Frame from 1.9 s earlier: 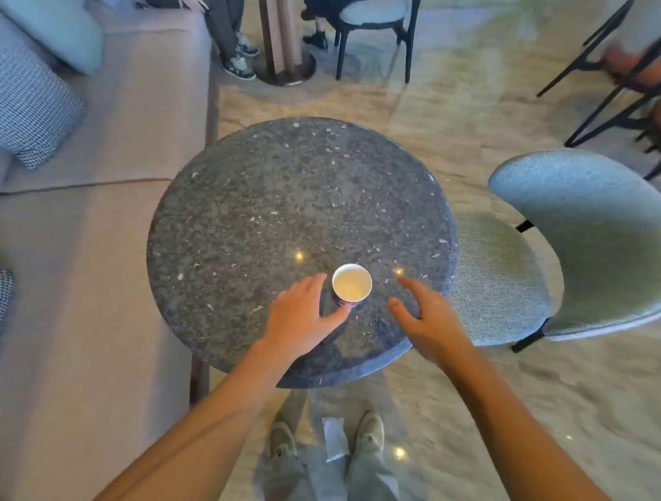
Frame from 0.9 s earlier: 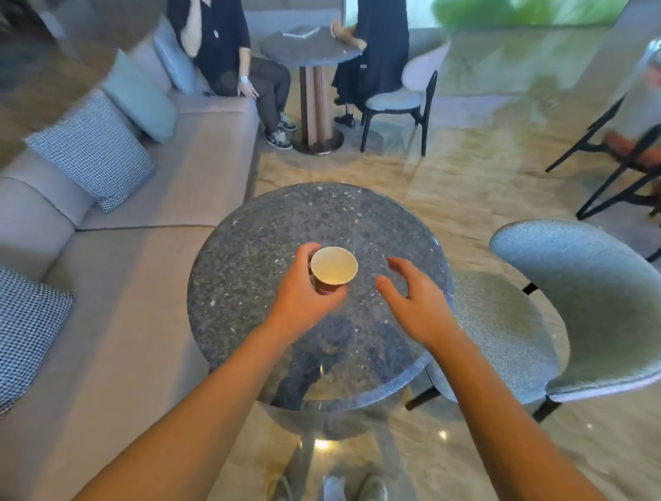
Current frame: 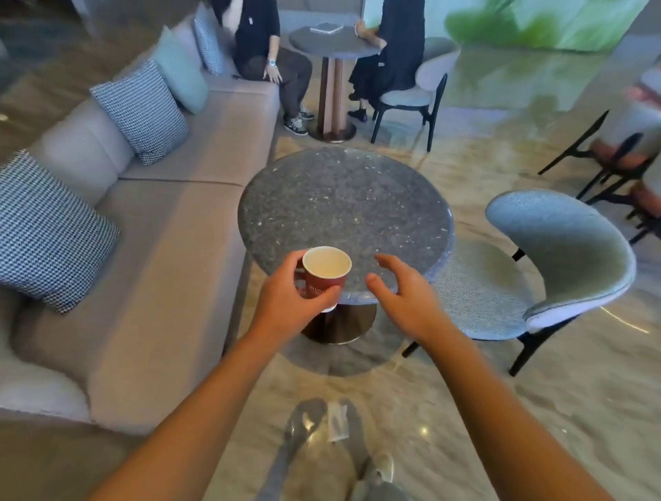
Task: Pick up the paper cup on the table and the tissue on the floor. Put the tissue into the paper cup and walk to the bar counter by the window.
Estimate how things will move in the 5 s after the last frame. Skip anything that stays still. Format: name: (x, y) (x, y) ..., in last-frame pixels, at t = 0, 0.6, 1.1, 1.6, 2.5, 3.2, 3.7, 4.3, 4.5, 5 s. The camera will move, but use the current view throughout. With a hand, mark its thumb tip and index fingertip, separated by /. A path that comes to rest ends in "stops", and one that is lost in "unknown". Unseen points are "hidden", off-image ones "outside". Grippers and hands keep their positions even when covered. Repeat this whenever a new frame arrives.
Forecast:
red paper cup: (325, 276) (305, 429) (310, 446) (309, 443) (313, 431) (315, 437) (322, 417) (357, 358) (365, 349) (353, 317)
white folded tissue: (338, 420) (338, 420) (338, 420) (338, 420) (334, 426) (337, 437) (348, 405) (395, 341) (406, 328) (420, 305)
left hand: (341, 291)/(316, 257) (330, 442)/(297, 415) (324, 457)/(304, 438) (317, 453)/(305, 435) (318, 440)/(308, 422) (320, 447)/(311, 428) (327, 426)/(318, 408) (373, 379)/(348, 342) (383, 374)/(352, 326) (370, 347)/(338, 291)
right hand: (369, 273)/(378, 253) (349, 409)/(353, 385) (350, 434)/(354, 419) (338, 429)/(339, 417) (333, 425)/(335, 409) (343, 435)/(342, 429) (355, 412)/(357, 411) (415, 349)/(414, 355) (438, 338)/(433, 342) (454, 321)/(450, 319)

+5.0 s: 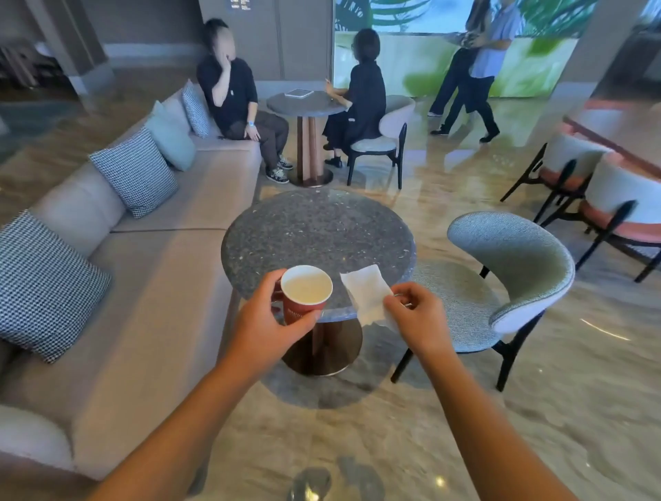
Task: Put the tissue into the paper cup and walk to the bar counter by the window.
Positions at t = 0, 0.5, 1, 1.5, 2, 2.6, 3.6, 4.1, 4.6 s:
red paper cup: (305, 294) (366, 254) (486, 246) outside outside outside outside hidden hidden
white folded tissue: (368, 293) (410, 234) (520, 228) outside outside hidden hidden hidden hidden
left hand: (319, 317)/(293, 278) (379, 272)/(363, 239) (493, 266)/(493, 235) outside outside outside unknown
right hand: (389, 299)/(386, 297) (423, 244)/(417, 241) (533, 245)/(523, 249) outside outside outside unknown

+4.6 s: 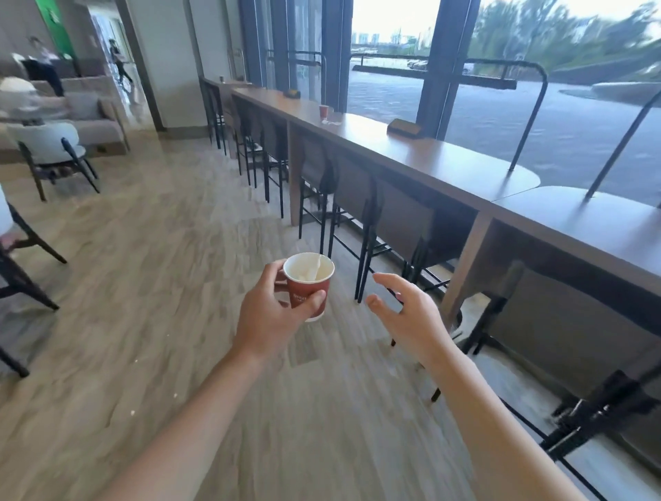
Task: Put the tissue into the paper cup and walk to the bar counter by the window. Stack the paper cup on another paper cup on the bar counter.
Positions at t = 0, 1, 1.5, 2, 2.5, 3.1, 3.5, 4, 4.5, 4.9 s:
red paper cup: (308, 284) (464, 166) (501, 173) (365, 138) (307, 122) (310, 118) (284, 101) (275, 92) (282, 87) (302, 90)
white folded tissue: (309, 270) (470, 158) (507, 167) (366, 134) (307, 117) (310, 115) (284, 97) (275, 89) (283, 85) (303, 88)
left hand: (323, 295)/(300, 266) (468, 176)/(465, 155) (501, 181)/(506, 163) (371, 145)/(363, 132) (313, 124)/(303, 116) (314, 120)/(306, 113) (289, 101)/(281, 97) (278, 93)/(273, 89) (285, 89)/(281, 84) (303, 92)/(301, 88)
right hand: (368, 296)/(373, 274) (506, 182)/(520, 178) (537, 191)/(557, 193) (387, 146)/(391, 142) (329, 127)/(331, 123) (325, 121)/(327, 119) (298, 104)/(299, 103) (287, 95)/(289, 93) (292, 92)/(293, 90) (305, 90)/(309, 88)

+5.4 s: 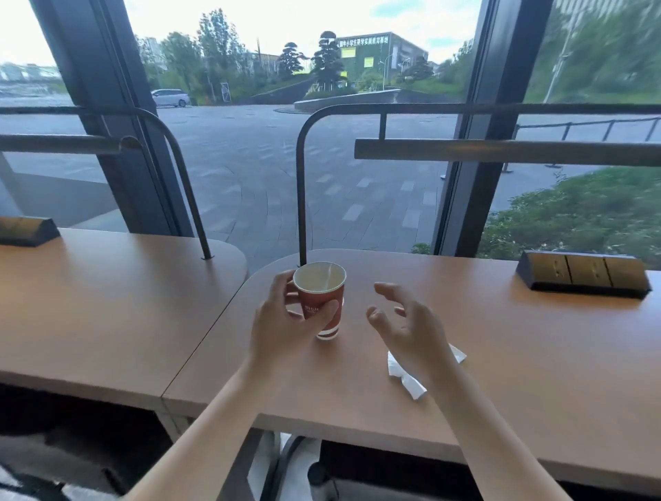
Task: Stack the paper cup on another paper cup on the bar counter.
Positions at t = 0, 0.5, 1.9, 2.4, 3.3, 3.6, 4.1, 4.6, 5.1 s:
red paper cup: (319, 293) (280, 283) (332, 290) (344, 307) (333, 301) (325, 299) (323, 295) (290, 278) (229, 263)
white folded tissue: (320, 279) (281, 270) (334, 286) (345, 305) (332, 299) hidden hidden hidden hidden
red paper cup: (328, 331) (328, 331) (328, 331) (343, 328) (331, 321) (323, 319) (322, 315) (292, 297) (235, 285)
crumpled white tissue: (413, 374) (413, 374) (413, 374) (416, 361) (363, 289) (339, 295) (331, 294) (298, 277) (230, 261)
left hand: (335, 307)/(304, 276) (292, 293)/(270, 268) (333, 307)/(330, 278) (354, 324)/(346, 286) (331, 326)/(331, 301) (324, 323)/(324, 298) (324, 319)/(320, 294) (292, 299)/(286, 280) (240, 283)/(223, 266)
right hand: (371, 308)/(375, 283) (350, 313)/(365, 292) (346, 322)/(371, 301) (397, 348)/(417, 329) (362, 284)/(355, 276) (339, 288)/(336, 286) (340, 289)/(328, 293) (313, 279)/(323, 271) (280, 281)/(281, 266)

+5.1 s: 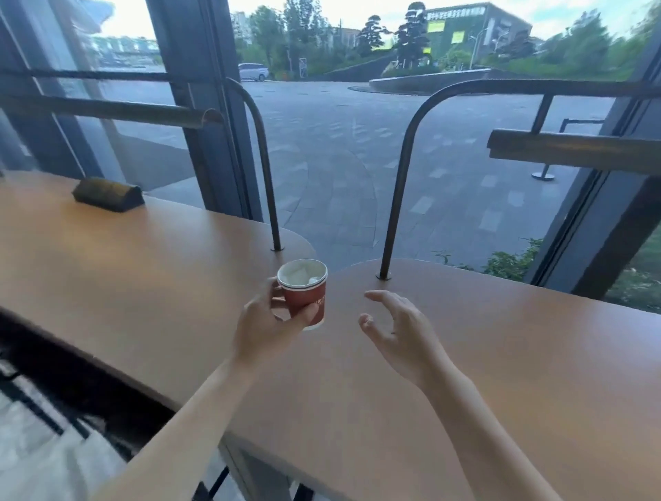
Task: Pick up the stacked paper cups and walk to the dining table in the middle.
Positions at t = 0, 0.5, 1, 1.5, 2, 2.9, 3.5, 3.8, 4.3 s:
red paper cup: (303, 280) outside hidden hidden hidden hidden hidden hidden hidden
red paper cup: (305, 304) outside hidden hidden hidden hidden hidden hidden hidden
crumpled white tissue: (303, 275) outside hidden hidden hidden hidden hidden hidden hidden
left hand: (313, 308)/(295, 283) outside unknown
right hand: (364, 314)/(365, 291) outside unknown

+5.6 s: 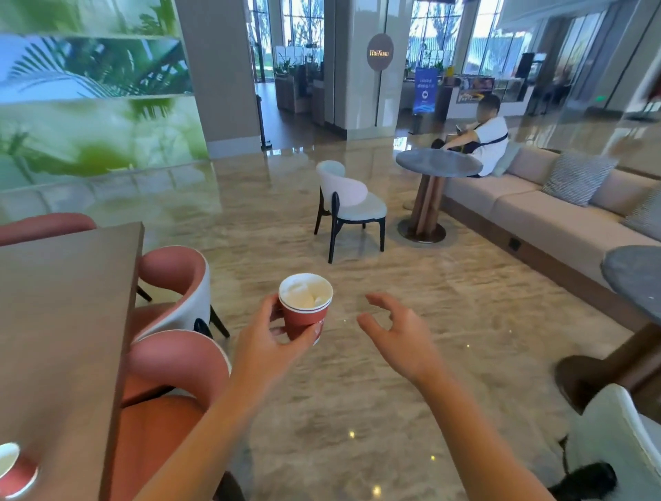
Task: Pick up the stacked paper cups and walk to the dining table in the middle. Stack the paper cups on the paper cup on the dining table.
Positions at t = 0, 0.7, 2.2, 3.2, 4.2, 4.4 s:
red paper cup: (306, 295) (147, 261) outside outside (11, 449) outside
red paper cup: (305, 320) (155, 282) outside outside (25, 454) (15, 450)
crumpled white tissue: (307, 292) (147, 258) outside outside (12, 448) outside
red paper cup: (13, 471) (13, 471) (13, 471) (13, 471) (13, 471) (32, 458)
left hand: (320, 327)/(296, 296) (173, 285)/(139, 267) outside outside (42, 439)/outside (31, 431)/outside
right hand: (359, 313)/(366, 295) (205, 264)/(205, 252) outside (26, 414)/(24, 410) (48, 403)/(45, 401) (52, 392)/(47, 388)

